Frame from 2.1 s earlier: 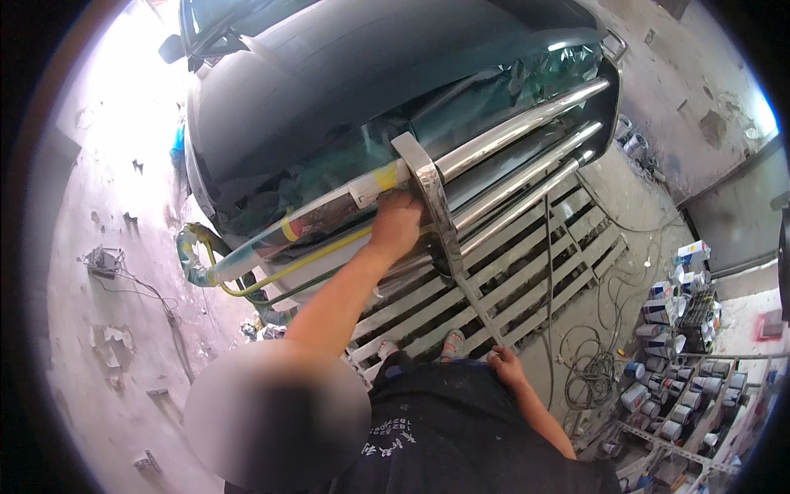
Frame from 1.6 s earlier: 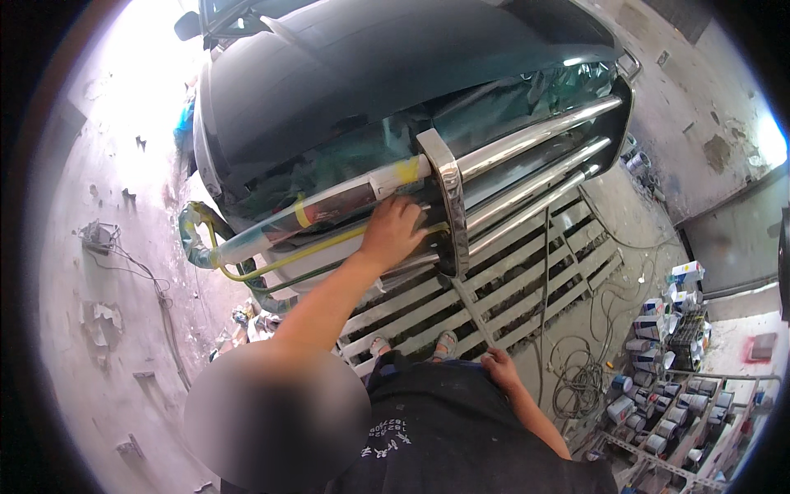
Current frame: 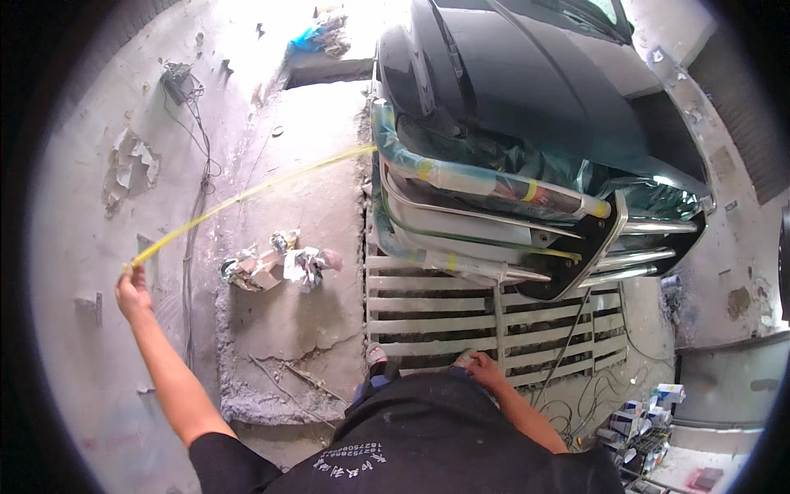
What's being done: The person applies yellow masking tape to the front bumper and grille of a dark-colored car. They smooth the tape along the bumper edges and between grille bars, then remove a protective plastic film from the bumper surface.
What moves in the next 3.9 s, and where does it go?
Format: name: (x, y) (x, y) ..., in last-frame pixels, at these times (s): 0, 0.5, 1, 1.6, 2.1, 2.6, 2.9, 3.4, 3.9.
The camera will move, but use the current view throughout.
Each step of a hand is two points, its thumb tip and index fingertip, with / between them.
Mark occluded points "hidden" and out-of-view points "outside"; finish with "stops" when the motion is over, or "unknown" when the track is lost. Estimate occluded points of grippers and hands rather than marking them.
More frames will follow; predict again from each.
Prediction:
yellow masking tape strip: (244, 195) (289, 235) (318, 318) (420, 326) (394, 343) (374, 349) (349, 299) (424, 343) (484, 404)
left hand: (128, 267)/(128, 265) (140, 292)/(140, 289) (311, 315)/(314, 316) (346, 222)/(343, 223) (386, 137)/(382, 139) (321, 183)/(321, 193) (358, 273)/(361, 280) (423, 300)/(416, 306) (555, 252)/(556, 242)
right hand: (467, 362)/(471, 356) (433, 364)/(440, 354) (355, 335)/(364, 296) (443, 334)/(451, 315) (419, 359)/(431, 348) (392, 366)/(408, 357) (352, 322)/(389, 301) (424, 359)/(454, 351) (486, 420)/(500, 414)

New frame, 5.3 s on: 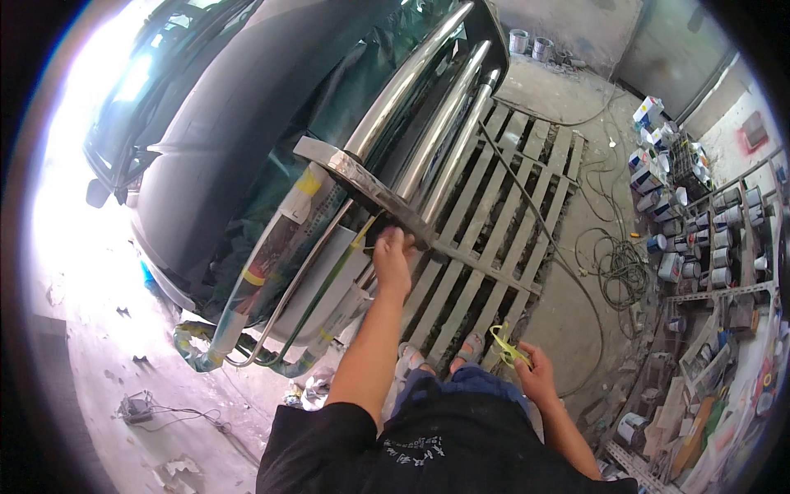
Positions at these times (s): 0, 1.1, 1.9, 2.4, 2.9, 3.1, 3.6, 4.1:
yellow masking tape strip: (510, 350) (512, 345) (491, 343) (417, 368) (329, 431) (288, 469) (273, 451) (309, 440)
green-painted yellow tape strip: (331, 275) (326, 289) (306, 368) (240, 413) (274, 470) (281, 466) hidden hidden
left hand: (394, 236)/(397, 233) (358, 245)/(372, 264) (290, 430)/(306, 433) outside (265, 487)/(267, 485) (286, 473)/(287, 465) (278, 445)/(300, 440) (293, 437)/(300, 438)
right hand: (517, 362)/(521, 347) (522, 355)/(524, 340) (498, 349)/(497, 335) (430, 376)/(429, 361) (346, 441)/(330, 423) (303, 472)/(273, 460) (292, 472)/(255, 463) (359, 343)/(373, 319)

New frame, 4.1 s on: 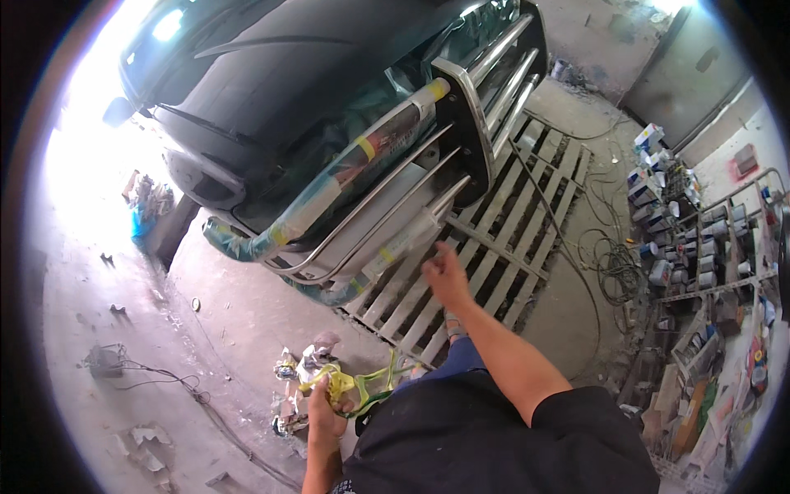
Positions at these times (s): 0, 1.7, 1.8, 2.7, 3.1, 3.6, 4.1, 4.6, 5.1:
yellow masking tape strip: (346, 383) (412, 320) (428, 316) (520, 287) (499, 298) (519, 300) (526, 291) (519, 287) (506, 298)
printed masking paper piece: (413, 235) (413, 235) (413, 235) (385, 328) (382, 284) hidden hidden hidden hidden
left hand: (325, 380)/(334, 381) (374, 348)/(379, 350) (376, 347)/(378, 350) (382, 323)/(383, 322) (386, 288)/(376, 276) (382, 260)/(385, 247) (377, 288)/(372, 280) (407, 316)/(402, 312) (373, 290)/(369, 290)
right hand: (424, 266)/(439, 246) (443, 292)/(454, 270) (455, 290)/(466, 267) (526, 277)/(529, 259) (505, 291)/(506, 275) (523, 299)/(524, 288) (532, 291)/(531, 281) (524, 288)/(523, 276) (513, 297)/(512, 286)

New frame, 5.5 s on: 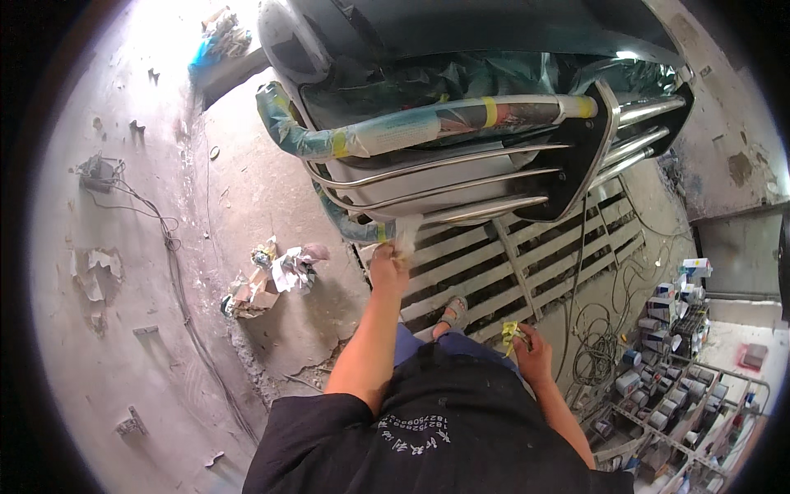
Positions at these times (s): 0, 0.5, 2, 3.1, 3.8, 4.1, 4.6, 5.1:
yellow masking tape strip: (510, 333) (501, 331) (387, 323) (377, 305) (411, 356) stops
green-tinted masking film piece: (377, 231) (379, 231) (330, 375) hidden hidden hidden hidden hidden
dark green masking film piece: (327, 201) (327, 201) (327, 201) (327, 201) (327, 201) (327, 179) stops
left hand: (387, 245)/(389, 241) (385, 241)/(393, 244) (332, 296)/(355, 272) (366, 281)/(389, 274) (339, 196)/(349, 194) (338, 197)/(349, 194) (340, 199)/(348, 197) (336, 201)/(338, 199)
right hand: (516, 339)/(521, 327) (507, 337)/(513, 324) (323, 309)/(318, 265) (355, 314)/(381, 269) (407, 341)/(438, 323) (405, 343)/(435, 327) stops

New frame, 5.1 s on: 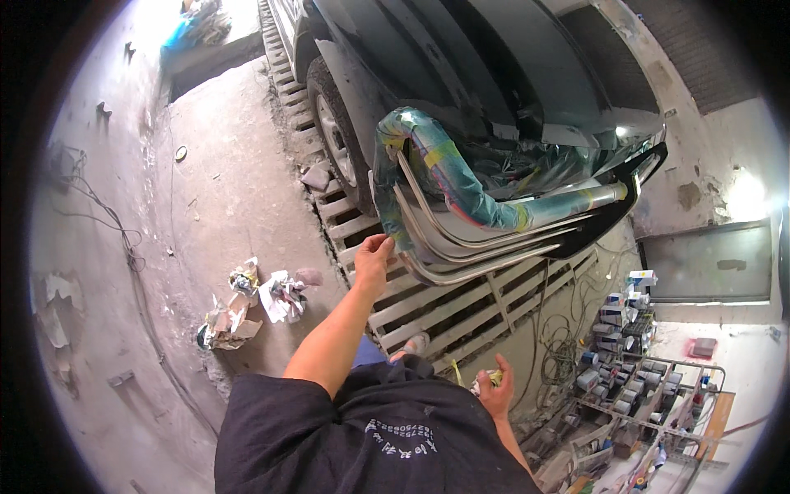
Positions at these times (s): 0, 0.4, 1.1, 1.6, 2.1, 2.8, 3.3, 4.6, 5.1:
dark green masking film piece: (390, 217) (390, 216) (384, 204) (380, 204) (380, 210) (382, 203) (377, 188) (375, 184) (366, 182)
left hand: (389, 239)/(387, 236) (388, 238)/(388, 237) (390, 242)/(391, 235) (365, 231)/(362, 228) (382, 233)/(384, 237) (343, 223)/(345, 224) (387, 207)/(376, 211) (386, 199)/(371, 209) (377, 192)/(382, 195)
right hand: (482, 374)/(497, 358) (480, 370)/(493, 354) (482, 372)/(496, 356) (474, 374)/(487, 360) (480, 378)/(491, 364) (472, 379)/(485, 365) stops

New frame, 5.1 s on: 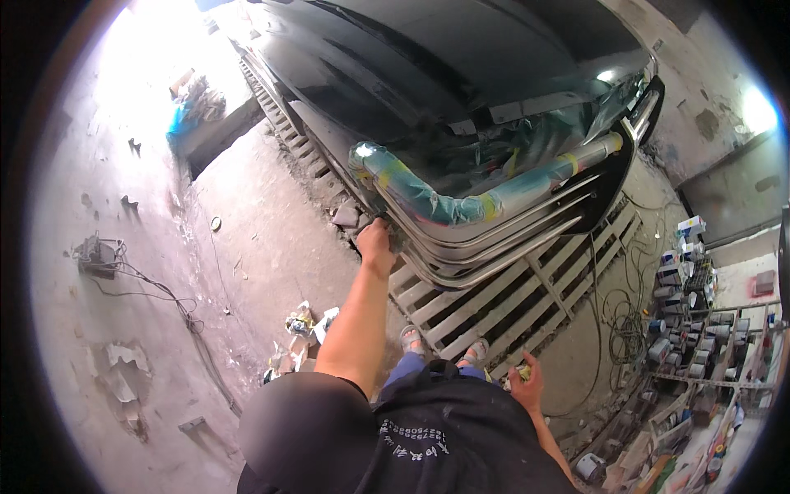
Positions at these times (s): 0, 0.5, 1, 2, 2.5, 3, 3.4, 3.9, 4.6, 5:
dark green masking film piece: (372, 212) (353, 207) (365, 274) (371, 221) hidden hidden hidden hidden hidden hidden
left hand: (383, 218)/(388, 220) (354, 221)/(349, 222) (366, 282)/(365, 285) (374, 221)/(381, 229) (370, 246)/(373, 243) (390, 235)/(391, 235) (369, 232)/(367, 231) (378, 239)/(374, 240) (390, 233)/(387, 219) (385, 229)/(383, 223)

